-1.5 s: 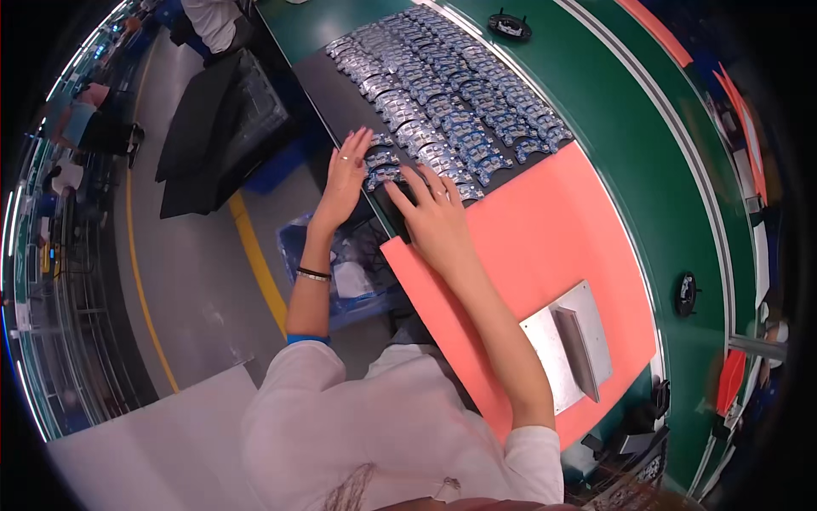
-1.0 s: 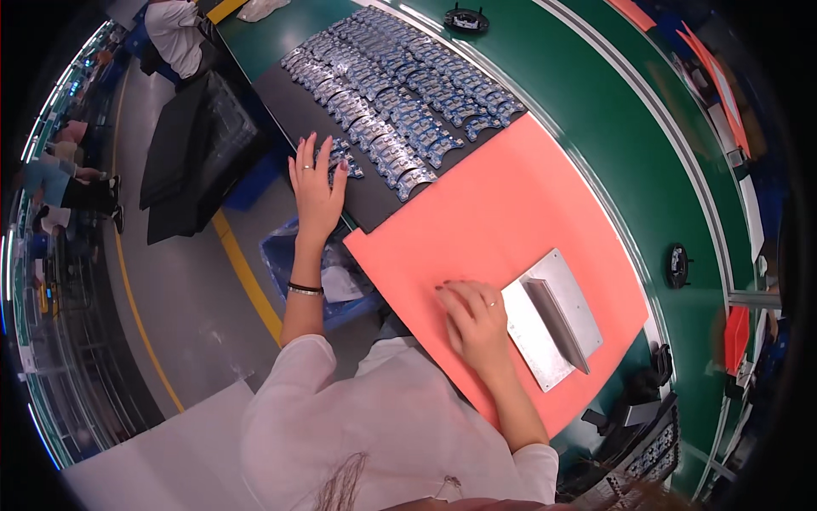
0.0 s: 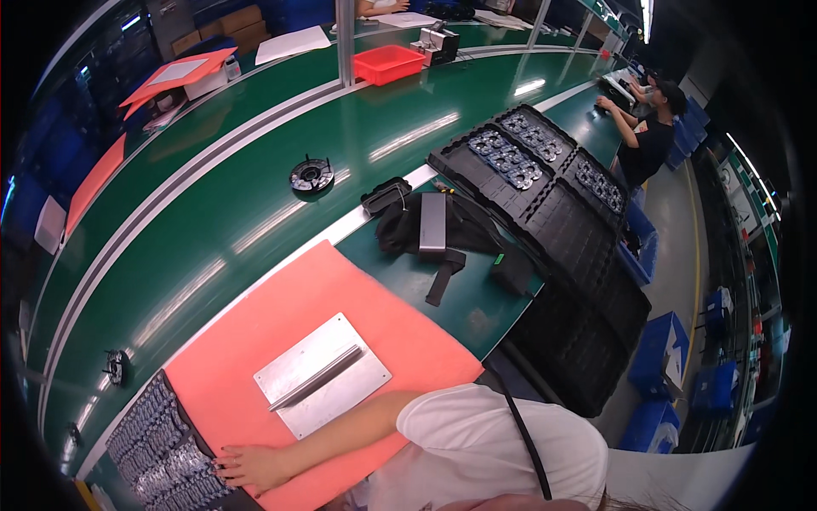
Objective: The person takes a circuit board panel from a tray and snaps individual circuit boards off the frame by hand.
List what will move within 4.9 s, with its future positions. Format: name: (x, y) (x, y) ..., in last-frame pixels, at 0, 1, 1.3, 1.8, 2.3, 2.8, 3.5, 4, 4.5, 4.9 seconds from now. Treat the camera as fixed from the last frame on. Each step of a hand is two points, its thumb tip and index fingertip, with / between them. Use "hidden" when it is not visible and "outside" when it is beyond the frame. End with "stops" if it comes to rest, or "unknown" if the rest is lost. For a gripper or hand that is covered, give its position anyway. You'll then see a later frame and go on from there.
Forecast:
blue circuit board panel: (504, 158) (504, 158) (504, 158) (504, 158) (504, 158) (504, 158) (508, 153) (504, 157) (525, 146) (412, 138)
left hand: (225, 510)/outside outside outside outside outside/(169, 509) outside (212, 397)/(194, 376) (309, 411)/(290, 381) (454, 509)/(490, 466) (418, 343)/(382, 269)
right hand: (258, 498)/(226, 482) (263, 488)/(239, 478) (261, 481)/(239, 473) (263, 480)/(242, 472) (267, 475)/(248, 466) (252, 491)/(237, 481) (508, 178)/(507, 171) (505, 184)/(506, 175) (538, 149)/(541, 148) (485, 184)/(494, 169)

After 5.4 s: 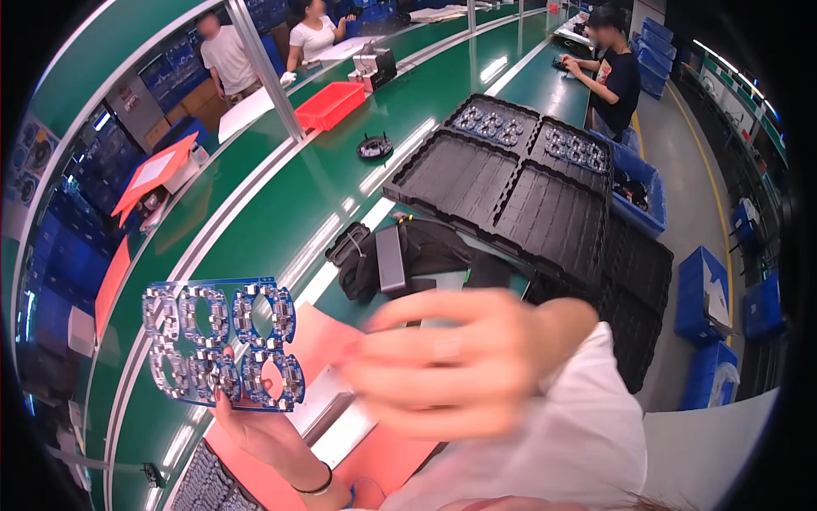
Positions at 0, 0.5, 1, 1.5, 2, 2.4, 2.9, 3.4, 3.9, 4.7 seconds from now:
blue circuit board panel: (222, 342) (195, 378) (188, 383) (175, 395) (178, 391) (208, 378) (197, 379) (195, 379) (200, 375) (204, 371)
left hand: (216, 393)/(216, 363) (187, 418)/(185, 393) (182, 422)/(180, 396) (173, 430)/(168, 405) (173, 433)/(169, 406) (183, 420)/(185, 391) (183, 423)/(180, 401) (180, 423)/(188, 407) (181, 416)/(193, 396) (186, 412)/(194, 399)
right hand: (396, 403)/(387, 395) (391, 423)/(379, 410) (399, 458)/(386, 442) outside (637, 478)/(612, 502) (281, 368)/(262, 351) (246, 384)/(237, 370) (252, 387)/(240, 384) (250, 386)/(243, 380) (253, 380)/(245, 376)

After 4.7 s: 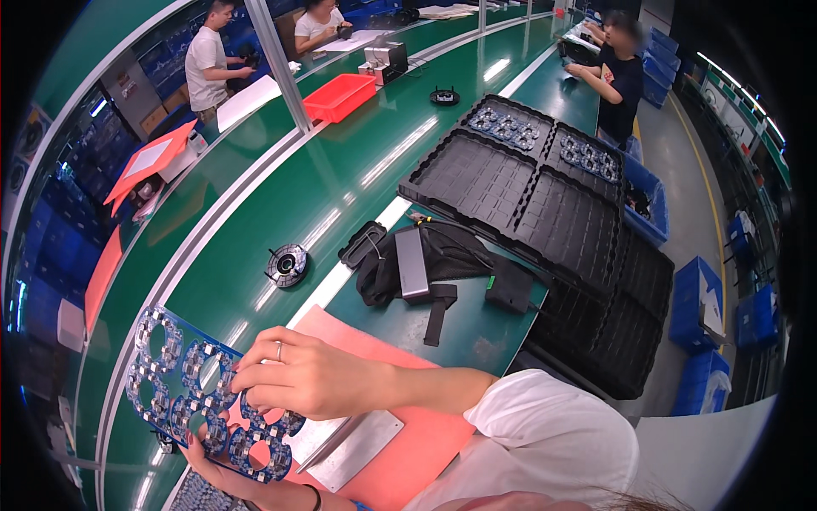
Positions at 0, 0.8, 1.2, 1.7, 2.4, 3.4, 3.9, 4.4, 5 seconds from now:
blue circuit board panel: (211, 393) (233, 399) (226, 433) (202, 412) (200, 411) (207, 412) (211, 413) (209, 413) (209, 394)
left hand: (190, 436)/(197, 420) (208, 439)/(214, 423) (196, 458)/(204, 445) (178, 447)/(189, 431) (166, 437)/(177, 422) (184, 443)/(195, 434) (190, 439)/(197, 426) (192, 430)/(192, 415) (185, 419)/(187, 405)
right hand: (272, 404)/(264, 401) (284, 399)/(268, 389) (231, 425)/(222, 420) (248, 401)/(241, 399) (257, 419)/(248, 416) (264, 435)/(257, 428) (270, 425)/(255, 421) (261, 399)/(249, 400) outside

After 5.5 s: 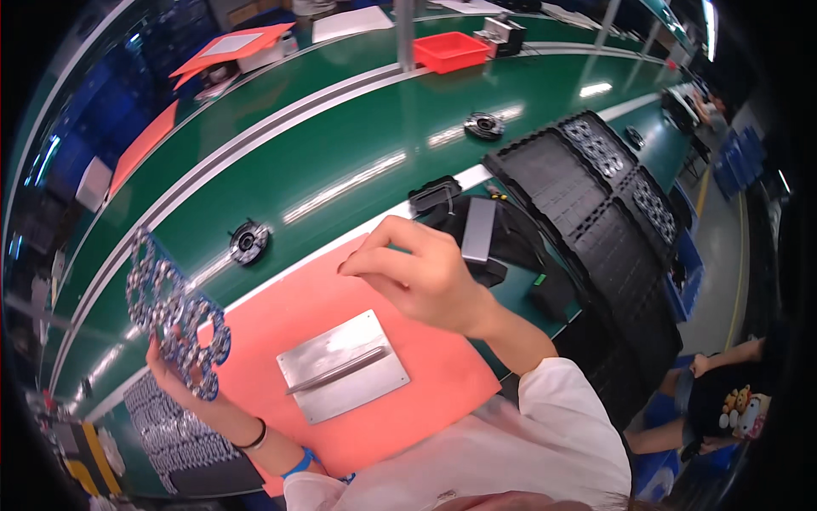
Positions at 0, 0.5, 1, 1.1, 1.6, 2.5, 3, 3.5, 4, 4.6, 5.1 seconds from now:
blue circuit board panel: (176, 313) (196, 304) (188, 310) (183, 314) (176, 322) (178, 315) (190, 312) (160, 338) (156, 341) (161, 336) (192, 307)
round black assembly with posts: (484, 125) (484, 125) (484, 125) (491, 107) (514, 109) (630, 187) stops
round black assembly with posts: (249, 241) (249, 241) (249, 241) (249, 241) (249, 241) (249, 241) (249, 241) (315, 191) (329, 185) (478, 105) (609, 157)
left hand: (154, 343)/(159, 326) (165, 333)/(177, 315) (158, 340)/(163, 320) (159, 353)/(160, 332) (171, 362)/(152, 346) (168, 349)/(157, 337) (159, 342)/(166, 323) (150, 377)/(142, 354) (136, 379)/(135, 359) (147, 372)/(143, 352) (163, 336)/(169, 317)
right hand: (362, 279)/(351, 271) (290, 343)/(274, 328) (467, 120)/(467, 109) (499, 119)/(501, 108) (522, 118)/(521, 117) (633, 191)/(632, 192) (471, 138)/(466, 128) (332, 212)/(324, 205) (355, 189)/(349, 186) (484, 113)/(479, 108) (602, 158)/(600, 154)

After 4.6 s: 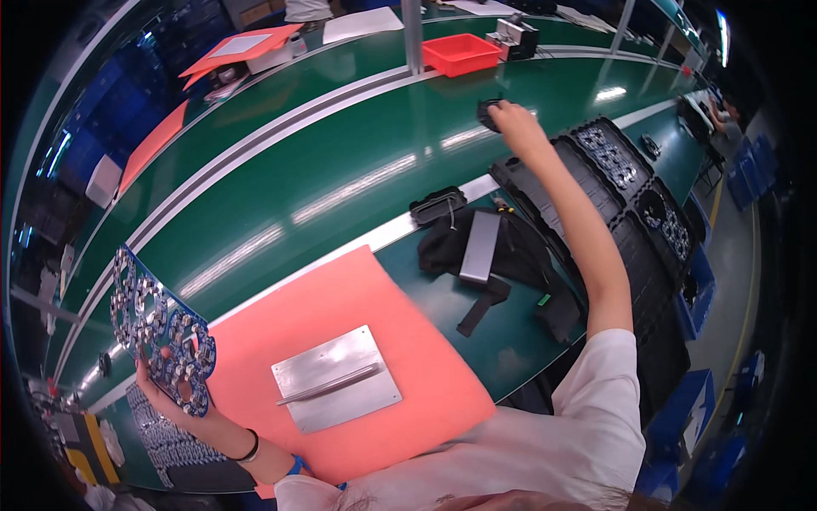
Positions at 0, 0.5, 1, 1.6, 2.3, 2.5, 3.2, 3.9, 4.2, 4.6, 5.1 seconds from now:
blue circuit board panel: (161, 332) (192, 307) (221, 294) (217, 326) (253, 323) (260, 322) (265, 329) (273, 314) stops
round black assembly with posts: (494, 114) (631, 175) (638, 184) stops
left hand: (145, 366)/(143, 346) (162, 334)/(169, 315) (182, 319)/(192, 299) (194, 332)/(200, 308) (233, 329)/(242, 310) (234, 320)/(245, 306) (226, 325)/(231, 308) (243, 312)/(254, 298) (241, 306)/(255, 294) (240, 310)/(254, 296) (235, 311)/(249, 296)
right hand: (503, 122)/(498, 116) (624, 174)/(622, 170) (618, 167)/(616, 159) (236, 285)/(213, 278) (263, 267)/(264, 258) (268, 267)/(268, 258) (262, 264)/(269, 258) (285, 246)/(280, 238) (284, 252)/(278, 244) (305, 218)/(301, 213) (302, 224)/(298, 220)

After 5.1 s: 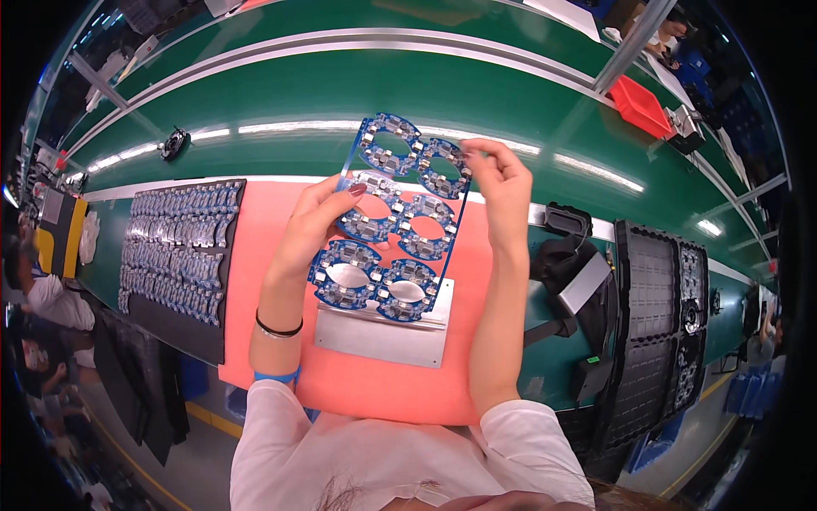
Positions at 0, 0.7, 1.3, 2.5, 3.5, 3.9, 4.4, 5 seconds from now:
blue circuit board panel: (393, 217) (391, 211) (399, 209) (393, 197) (364, 211) (370, 204) (370, 211) (346, 208)
left hand: (353, 192)/(373, 184) (348, 186)/(367, 177) (361, 179)/(382, 177) (351, 168)/(374, 163) (338, 176)/(358, 170) (349, 174)/(365, 173) (357, 180)/(368, 180) (314, 183)/(337, 168)
right hand: (477, 154)/(472, 146) (521, 146)/(506, 148) (469, 154)/(468, 155) (466, 142)/(467, 141) (472, 151)/(465, 141) (486, 149)/(473, 132) (458, 148)/(464, 142) (520, 149)/(510, 150)

